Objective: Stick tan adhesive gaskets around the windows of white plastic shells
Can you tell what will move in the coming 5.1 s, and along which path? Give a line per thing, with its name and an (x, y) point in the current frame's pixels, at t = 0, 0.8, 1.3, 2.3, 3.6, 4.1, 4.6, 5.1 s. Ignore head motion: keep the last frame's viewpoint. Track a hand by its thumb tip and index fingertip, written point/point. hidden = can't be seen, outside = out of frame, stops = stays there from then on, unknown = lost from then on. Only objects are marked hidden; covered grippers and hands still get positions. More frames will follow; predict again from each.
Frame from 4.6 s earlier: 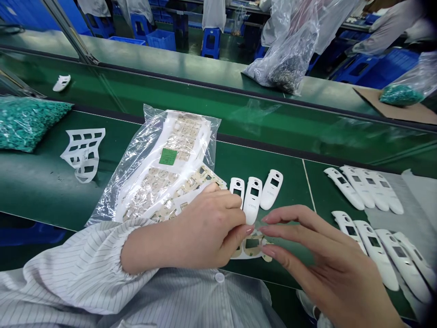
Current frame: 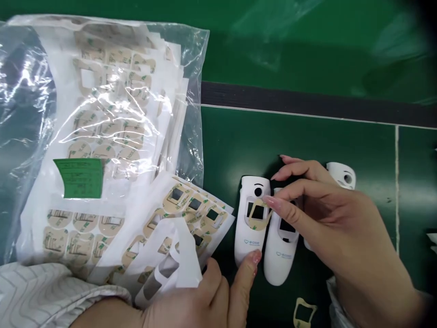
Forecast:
white gasket backing sheet: (171, 260) (170, 264) (168, 264) (169, 267) (169, 262) (170, 258) (167, 239) (172, 236)
left hand: (227, 308)/(242, 279) outside/(233, 289) outside/(224, 285) (229, 326)/(245, 298) (226, 303)/(246, 291) (236, 298)/(251, 278) (244, 278)/(262, 244) (247, 276)/(263, 244)
right hand: (266, 198)/(273, 206) (263, 200)/(270, 205) (263, 200)/(270, 205) (261, 197)/(271, 205) (261, 198)/(266, 205) (265, 202)/(263, 204) (265, 200)/(264, 201) (273, 193)/(273, 164)

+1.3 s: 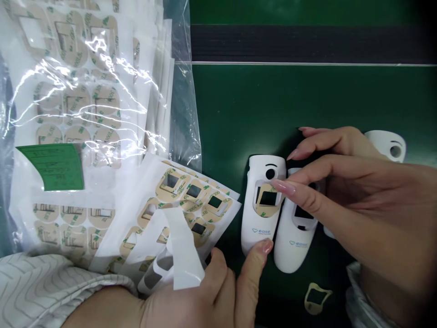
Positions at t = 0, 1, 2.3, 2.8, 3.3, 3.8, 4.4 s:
white plastic shell: (262, 204) (263, 204) (260, 207) (261, 208) (266, 203) (262, 204) (269, 225)
white gasket backing sheet: (172, 251) (173, 253) (173, 248) (173, 246) (166, 229) (171, 225) (171, 220)
left hand: outside/(230, 269) (236, 308)/(253, 284) (233, 287)/(254, 275) (243, 286)/(260, 266) (252, 270)/(274, 232) (255, 270)/(274, 232) (241, 282)/(278, 242)
right hand: (277, 184)/(285, 190) (274, 181)/(287, 189) (274, 181)/(280, 190) (280, 187)/(277, 189) (279, 184)/(278, 185) (290, 175)/(293, 137) (252, 189)/(270, 165)

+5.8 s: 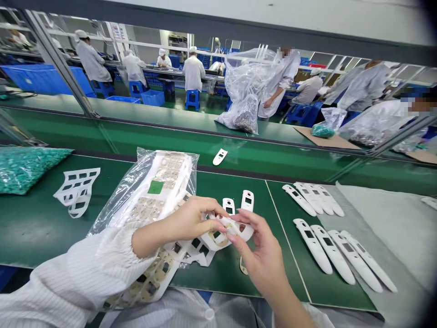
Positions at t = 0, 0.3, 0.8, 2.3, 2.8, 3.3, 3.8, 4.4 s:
white plastic shell: (229, 208) (229, 208) (229, 208) (229, 208) (228, 212) (222, 203) (220, 200) (219, 196)
tan adhesive gasket: hidden hidden hidden (226, 238) (242, 207) (228, 195) (221, 197) (222, 201)
white gasket backing sheet: (208, 241) (209, 238) (217, 229) (213, 251) (187, 220) (183, 213) (177, 221) (177, 219)
left hand: (227, 227)/(229, 220) (227, 225)/(229, 231) (219, 225)/(224, 233) (223, 227)/(207, 236) (229, 247)/(233, 235) (220, 237)/(220, 232) (220, 242)/(219, 237) (217, 240)/(219, 236)
right hand: (230, 233)/(235, 213) (230, 233)/(225, 229) (233, 236)/(227, 232) (243, 246)/(234, 249) (246, 200)/(247, 202) (232, 196)/(233, 198) (229, 199)/(229, 199) (228, 200)/(227, 200)

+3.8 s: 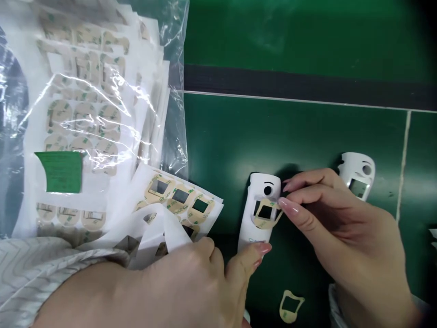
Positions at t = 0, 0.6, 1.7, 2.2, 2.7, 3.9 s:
white plastic shell: (258, 215) (259, 212) (261, 211) (266, 210) (266, 220) hidden
white gasket backing sheet: (152, 234) (147, 237) (148, 235) (151, 226) (148, 228) (207, 306)
left hand: (248, 317)/(243, 275) (239, 306)/(243, 277) (236, 313)/(253, 276) (262, 306)/(263, 246) (251, 294)/(261, 238) outside/(293, 276)
right hand: (284, 199)/(285, 206) (277, 201)/(279, 204) (274, 202)/(278, 205) (276, 203)/(281, 209) (291, 196)/(311, 164) (277, 289)/(271, 261)

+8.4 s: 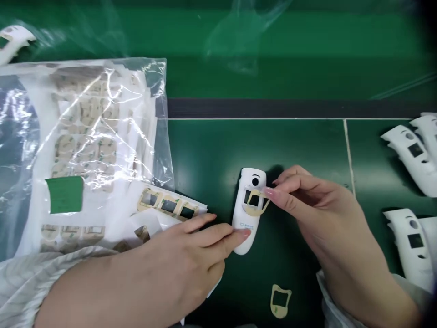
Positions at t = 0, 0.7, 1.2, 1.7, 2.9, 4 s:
left hand: (218, 282)/(217, 265) (223, 295)/(217, 273) (224, 301)/(216, 275) (221, 299)/(216, 275) (222, 271)/(226, 250) (224, 261)/(220, 253)
right hand: (267, 193)/(275, 198) (262, 191)/(272, 197) (262, 193)/(272, 198) (261, 193)/(270, 197) (262, 190)/(270, 199) (252, 186)/(264, 190)

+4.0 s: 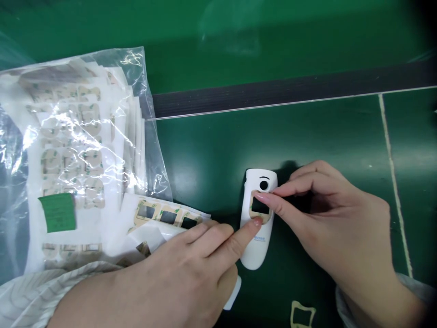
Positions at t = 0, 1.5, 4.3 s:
white gasket backing sheet: (147, 242) outside hidden
right hand: (260, 191)/(274, 195) (356, 182)/(313, 145) outside

